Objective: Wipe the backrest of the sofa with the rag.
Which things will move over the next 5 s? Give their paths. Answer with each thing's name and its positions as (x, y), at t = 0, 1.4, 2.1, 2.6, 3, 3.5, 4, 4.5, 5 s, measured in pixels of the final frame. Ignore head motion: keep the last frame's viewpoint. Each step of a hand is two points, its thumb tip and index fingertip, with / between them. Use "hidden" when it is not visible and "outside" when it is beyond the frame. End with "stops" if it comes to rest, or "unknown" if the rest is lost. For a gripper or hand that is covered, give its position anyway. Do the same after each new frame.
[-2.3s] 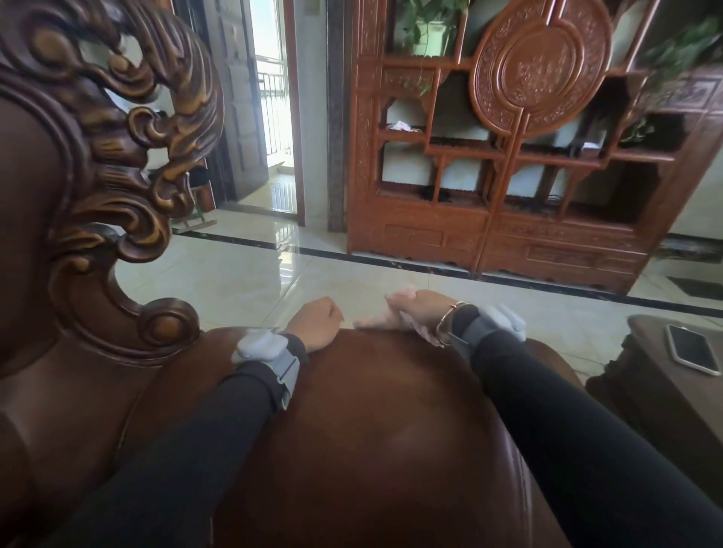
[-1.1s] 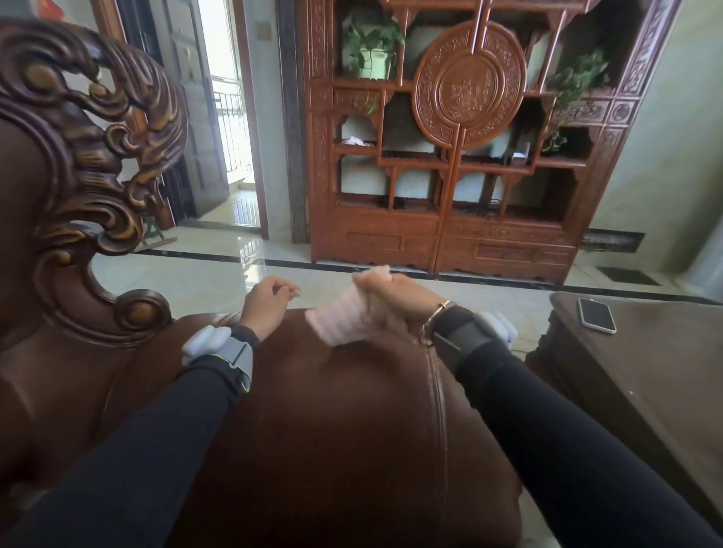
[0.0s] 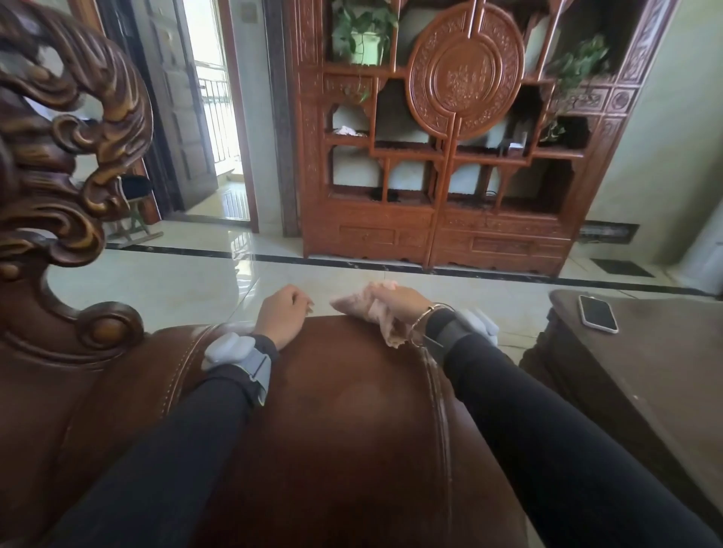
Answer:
pink rag: (371, 308) (451, 298) (431, 278) (424, 266) (440, 263) (453, 276) (454, 271) (452, 262) (471, 267)
left hand: (298, 296)/(311, 306) (410, 266)/(411, 289) (427, 219)/(413, 240) (409, 199)/(413, 234) (416, 198)/(402, 237) (435, 236)/(440, 254) (434, 223)/(432, 220) (437, 213)/(433, 213) (439, 240)/(440, 227)
right hand: (378, 291)/(371, 322) (492, 253)/(457, 272) (462, 279)/(441, 263) (448, 277)/(430, 282) (493, 247)/(466, 262) (553, 204)/(491, 228) (488, 254)/(478, 256) (482, 248)/(481, 258) (482, 256)/(468, 262)

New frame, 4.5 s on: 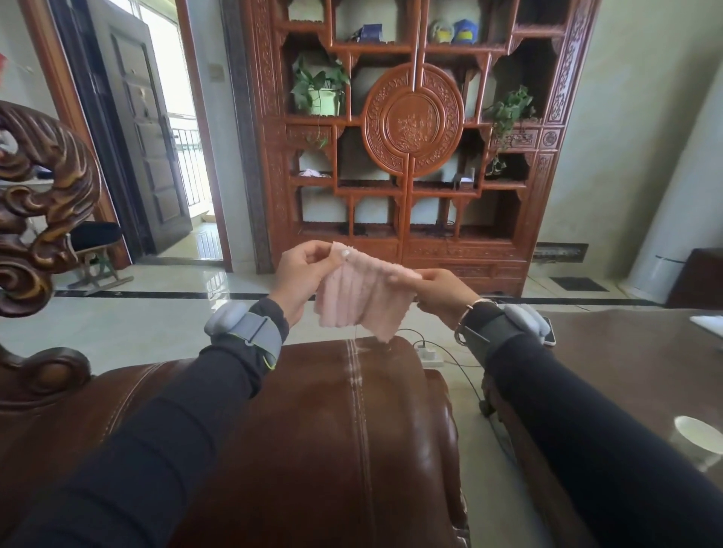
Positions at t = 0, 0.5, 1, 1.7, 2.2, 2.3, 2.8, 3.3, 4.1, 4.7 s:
pink rag: (364, 292) (382, 294) (419, 298) (375, 323) (381, 347) (383, 356) (406, 387) (413, 329) (392, 330) (386, 322)
left hand: (345, 251)/(343, 252) (354, 274)/(356, 262) (325, 320)/(327, 317) (320, 333)/(325, 334) (316, 331)/(325, 327) (314, 333)/(324, 328) (316, 329)/(328, 327) (376, 305)/(376, 301) (383, 299)/(373, 302) (364, 267)/(374, 295)
right hand: (386, 278)/(393, 286) (386, 284)/(378, 291) (421, 290)/(415, 295) (368, 320)/(363, 338) (380, 342)/(380, 358) (388, 354)/(393, 369) (411, 375)/(421, 392) (416, 285)/(416, 311) (396, 295)/(409, 302) (364, 313)/(378, 315)

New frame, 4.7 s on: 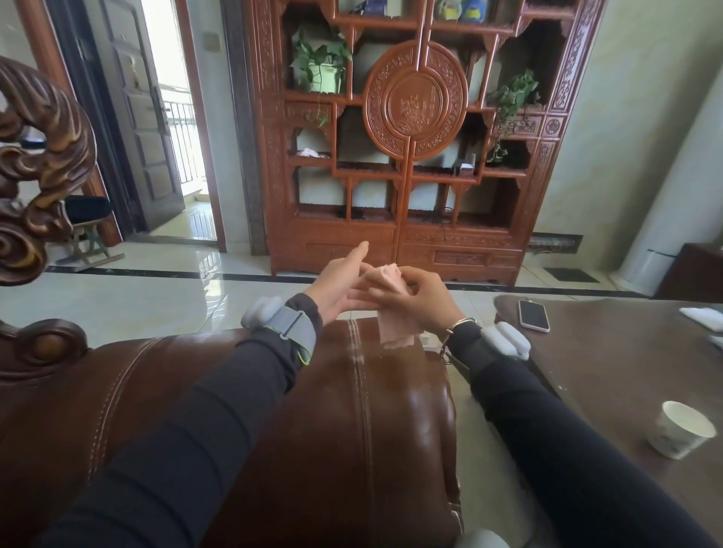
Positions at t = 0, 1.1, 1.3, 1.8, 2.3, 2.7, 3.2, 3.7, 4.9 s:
pink rag: (391, 301) (361, 302) (360, 307) (367, 315) (359, 310) (371, 328) (368, 321) (381, 356) (385, 358)
left hand: (370, 244)/(379, 274) (330, 311)/(323, 316) stops
right hand: (369, 290)/(383, 293) (371, 301)/(363, 301) (373, 300)/(362, 307) (387, 307)/(361, 316) (374, 307)/(366, 312) (387, 321)/(369, 331) (378, 319)/(361, 319) (383, 358)/(370, 362) (391, 354)/(378, 360)

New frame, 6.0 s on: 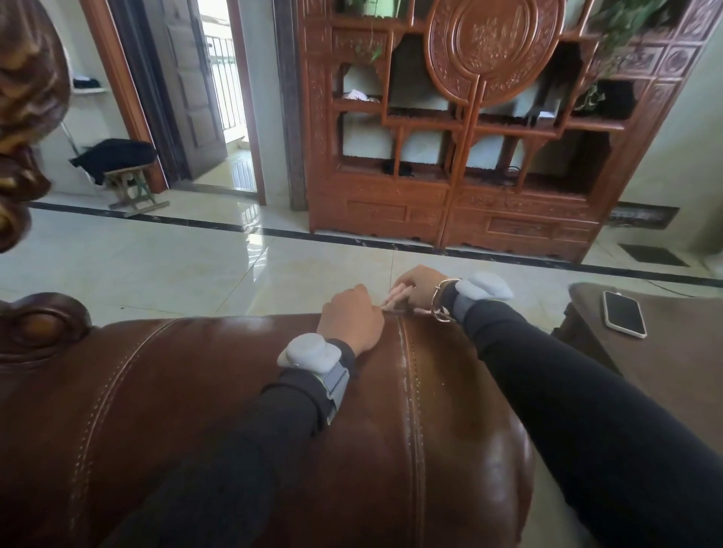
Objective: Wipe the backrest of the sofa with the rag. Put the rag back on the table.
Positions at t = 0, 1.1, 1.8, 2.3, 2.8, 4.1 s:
pink rag: (398, 298) (431, 288) (409, 343) (455, 412) (422, 393) outside
left hand: (371, 302)/(364, 303) (365, 302)/(362, 305) (361, 303)/(376, 307) (348, 307)/(362, 307) (352, 307)/(366, 305) outside
right hand: (409, 298)/(397, 295) (441, 294)/(423, 288) (450, 350)/(399, 349) (505, 432)/(450, 429) (453, 428)/(411, 410) outside

